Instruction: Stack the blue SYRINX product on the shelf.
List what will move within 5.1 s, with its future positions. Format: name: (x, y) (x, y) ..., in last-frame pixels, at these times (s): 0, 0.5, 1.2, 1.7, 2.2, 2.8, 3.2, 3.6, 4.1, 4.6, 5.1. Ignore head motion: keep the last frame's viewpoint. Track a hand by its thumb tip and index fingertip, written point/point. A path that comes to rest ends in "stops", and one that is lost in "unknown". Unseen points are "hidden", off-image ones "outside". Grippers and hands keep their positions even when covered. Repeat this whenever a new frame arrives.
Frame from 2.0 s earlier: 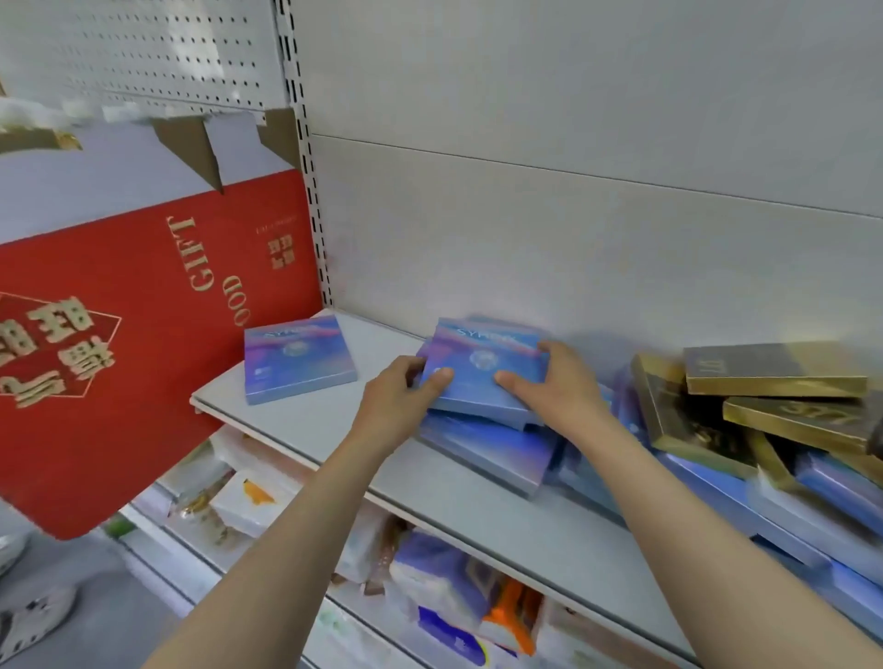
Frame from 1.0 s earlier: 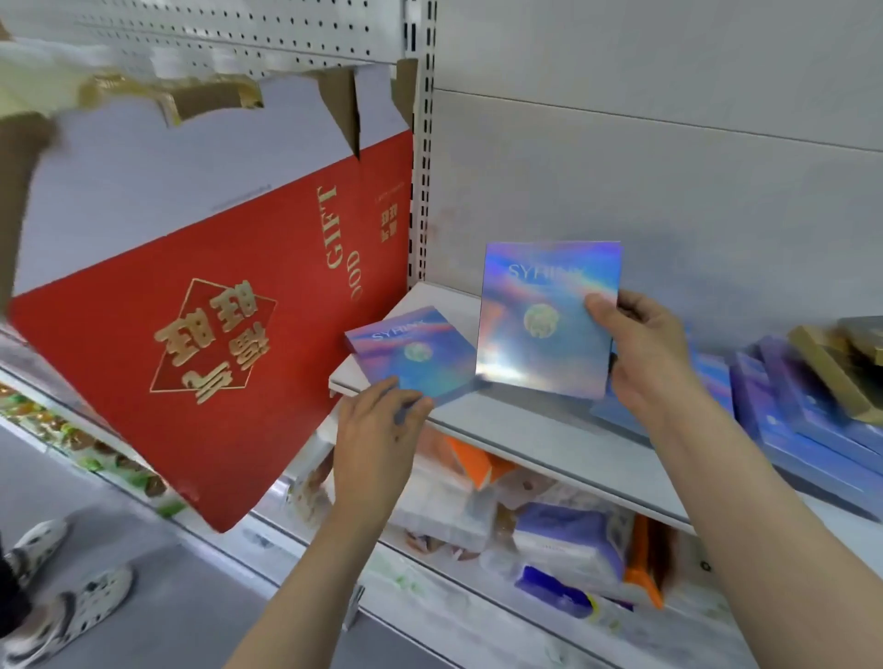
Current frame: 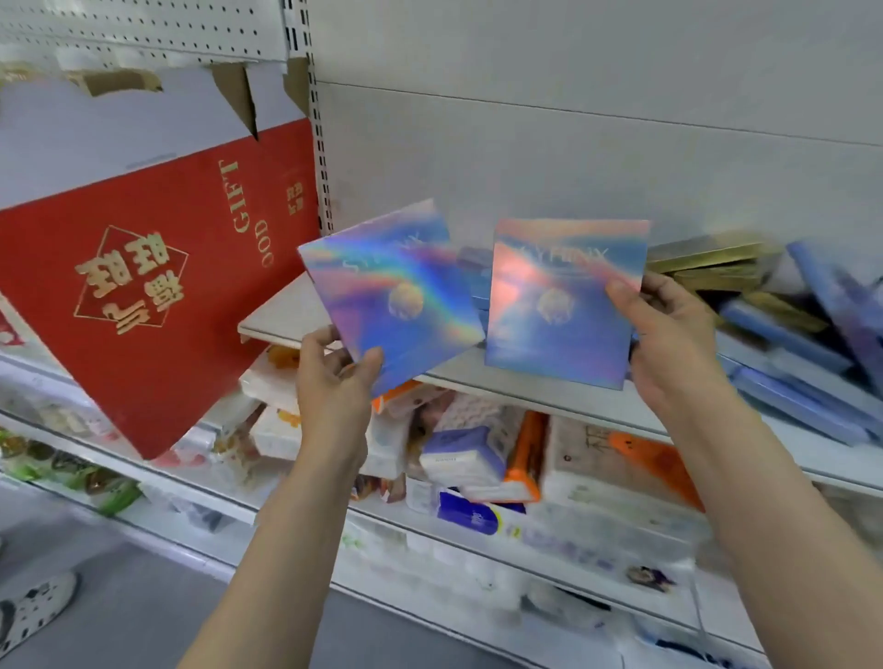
blue holographic SYRINX box: (564, 302) outside outside outside outside stops
blue holographic SYRINX box: (395, 295) outside outside outside outside outside outside outside outside outside outside
left hand: (378, 354)/(353, 331) (813, 427)/(791, 396) outside outside outside outside outside outside outside outside outside
right hand: (610, 284)/(614, 277) outside outside outside outside outside outside outside outside outside outside

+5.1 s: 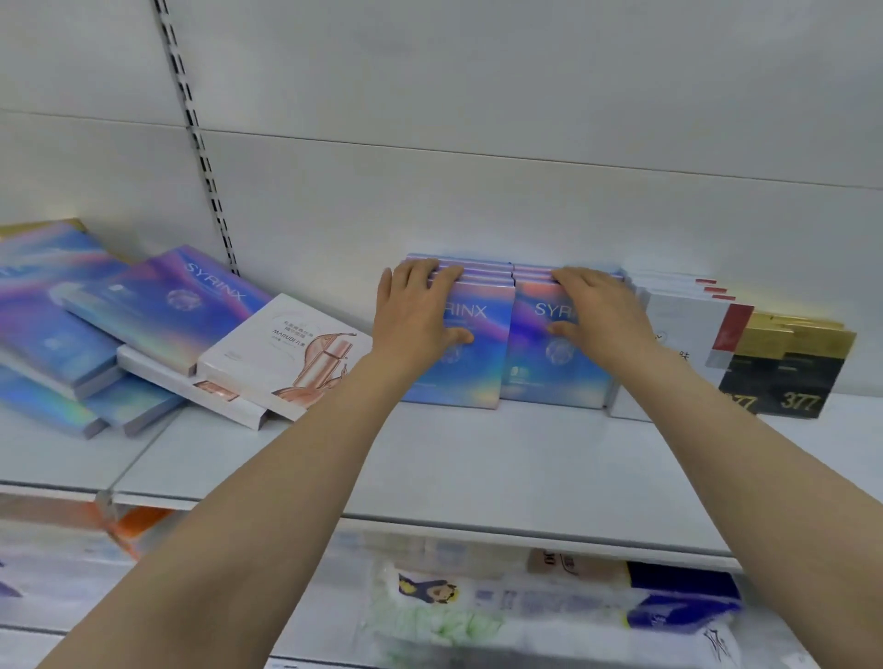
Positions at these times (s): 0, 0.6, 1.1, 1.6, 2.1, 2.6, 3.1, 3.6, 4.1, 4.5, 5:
blue holographic SYRINX box: hidden outside outside outside outside outside outside outside (5, 472) (247, 382) (353, 325)
blue holographic SYRINX box: hidden outside outside outside outside outside outside outside outside (332, 442) (457, 359)
left hand: (476, 332)/(453, 264) outside outside outside outside outside outside outside outside (162, 374)/(158, 358) (295, 315)/(290, 302)
right hand: (554, 328)/(558, 277) outside/(41, 221) outside outside outside outside outside outside (17, 562)/(49, 552) (381, 419)/(427, 407) (483, 344)/(509, 334)

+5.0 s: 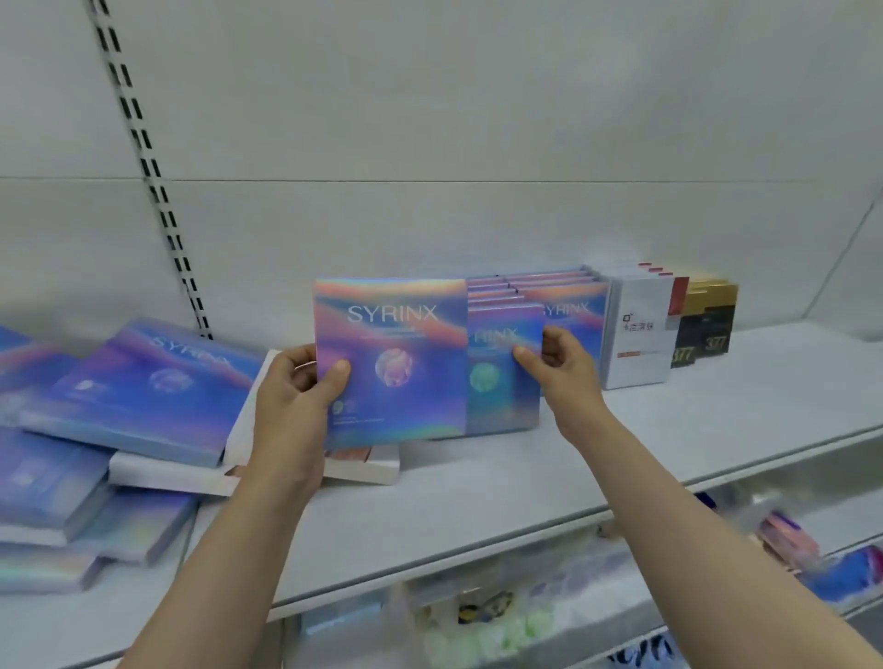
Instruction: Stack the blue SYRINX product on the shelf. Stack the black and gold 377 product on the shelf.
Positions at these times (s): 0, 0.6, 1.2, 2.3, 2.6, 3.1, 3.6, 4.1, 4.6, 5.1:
blue holographic SYRINX box: (392, 361) (553, 329) (578, 341) (569, 347) stops
left hand: (342, 363)/(332, 352) (519, 328)/(505, 309) (512, 350)/(493, 292) (498, 270)/(460, 255) (349, 300)/(308, 275) outside outside outside outside outside
right hand: (514, 351)/(529, 337) (570, 292)/(565, 269) (581, 311)/(573, 288) (541, 264)/(533, 234) (440, 256)/(426, 220) outside outside outside outside outside

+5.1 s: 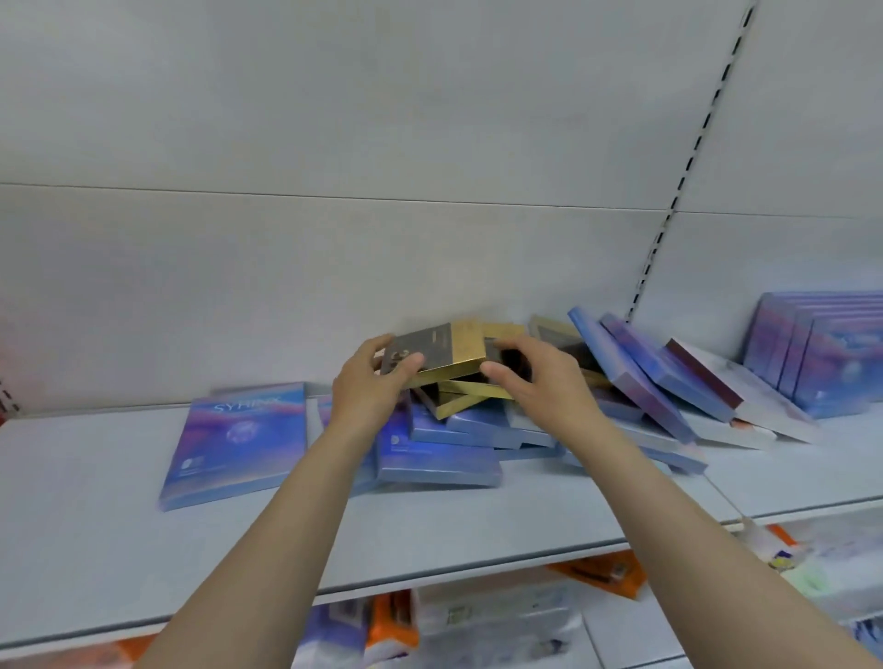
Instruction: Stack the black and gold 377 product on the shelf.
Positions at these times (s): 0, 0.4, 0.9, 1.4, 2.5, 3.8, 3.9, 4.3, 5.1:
black and gold 377 box: (435, 352) (361, 340) (347, 381) (338, 423) (571, 355) outside outside outside outside
black and gold 377 box: (486, 381) (477, 359) (448, 359) (445, 374) (719, 331) outside outside outside outside
left hand: (420, 352)/(396, 337) (340, 360)/(322, 348) (304, 387)/(287, 381) (330, 449)/(281, 438) (622, 407)/(582, 395) outside outside outside outside
right hand: (483, 365)/(492, 348) (463, 360)/(507, 319) (439, 367)/(496, 330) (448, 377)/(483, 344) (725, 364)/(750, 334) outside outside outside outside

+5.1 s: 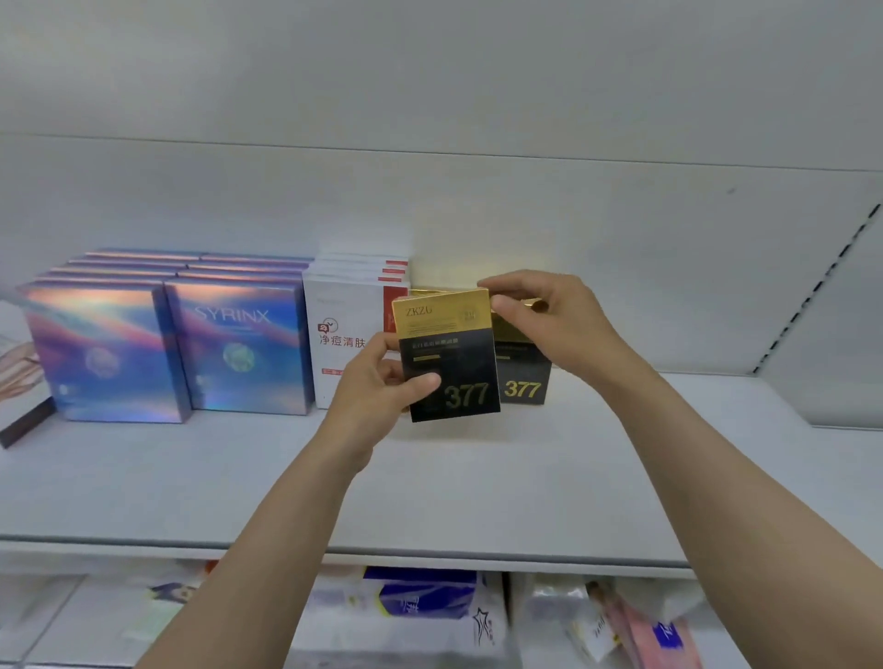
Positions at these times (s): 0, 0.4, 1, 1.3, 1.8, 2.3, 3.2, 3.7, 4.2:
black and gold 377 box: (448, 355) (440, 328) (442, 361) (437, 365) stops
left hand: (439, 373)/(422, 342) (402, 331)/(376, 290) (354, 329)/(345, 273) (357, 328)/(346, 271) (358, 327)/(348, 266) (172, 335)/(157, 293) outside outside outside
right hand: (496, 295)/(479, 282) (459, 315)/(467, 296) (453, 330)/(460, 299) (444, 333)/(455, 300) (427, 349)/(448, 302) (289, 289)/(309, 247) outside outside outside

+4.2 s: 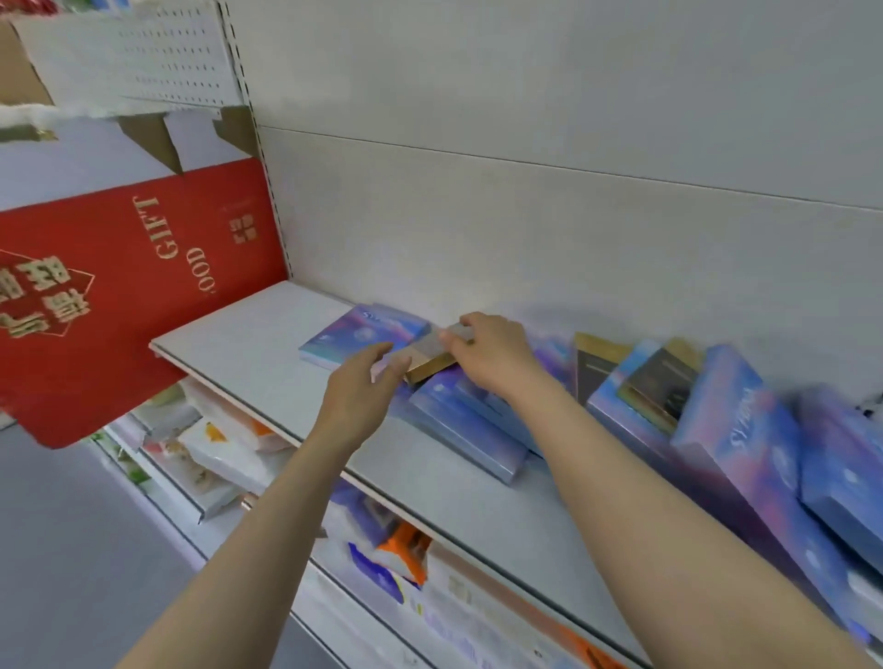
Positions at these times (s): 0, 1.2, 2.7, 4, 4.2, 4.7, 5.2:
black and gold 377 box: (430, 355) (323, 316) outside outside outside hidden hidden
blue holographic SYRINX box: (362, 335) (350, 346) hidden outside hidden hidden hidden
left hand: (404, 354)/(393, 342) (304, 313)/(302, 323) outside outside unknown
right hand: (446, 330)/(463, 326) (355, 332)/(402, 333) unknown

